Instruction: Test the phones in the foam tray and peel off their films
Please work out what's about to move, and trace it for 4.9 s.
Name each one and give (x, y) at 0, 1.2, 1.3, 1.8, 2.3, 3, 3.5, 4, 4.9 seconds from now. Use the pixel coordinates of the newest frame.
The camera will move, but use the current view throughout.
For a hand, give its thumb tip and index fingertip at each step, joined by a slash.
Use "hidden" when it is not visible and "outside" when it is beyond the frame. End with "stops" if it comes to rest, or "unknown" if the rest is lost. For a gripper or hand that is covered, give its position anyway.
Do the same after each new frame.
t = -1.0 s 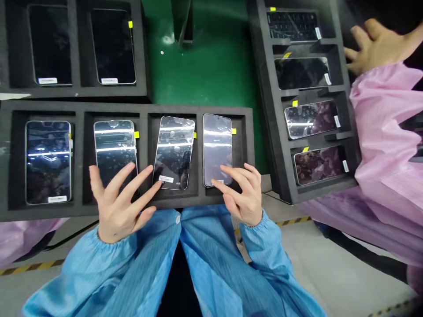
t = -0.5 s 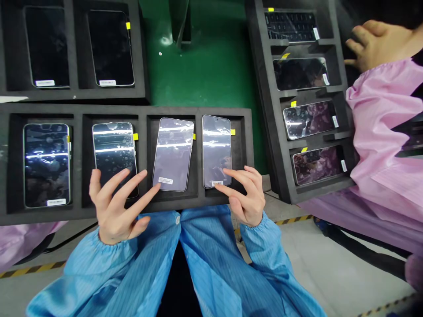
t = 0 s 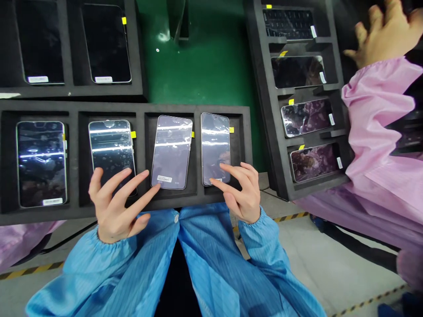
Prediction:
black foam tray with four phones: (139, 158) (139, 158) (139, 158) (139, 158) (139, 158) (139, 158) (156, 172) (153, 148) (153, 148)
left hand: (148, 219)/(160, 186) (147, 218)/(161, 186) (150, 215)/(163, 184) (128, 203)/(147, 166) (171, 130)/(181, 115) (127, 146)/(141, 115) (119, 235)/(143, 221) unknown
right hand: (227, 191)/(211, 182) (227, 189)/(210, 182) (229, 189)/(211, 182) (235, 179)/(238, 155) (187, 155)/(182, 125) (253, 187)/(251, 179) (255, 206)/(259, 181) (216, 181)/(208, 158) (149, 148)/(147, 146)

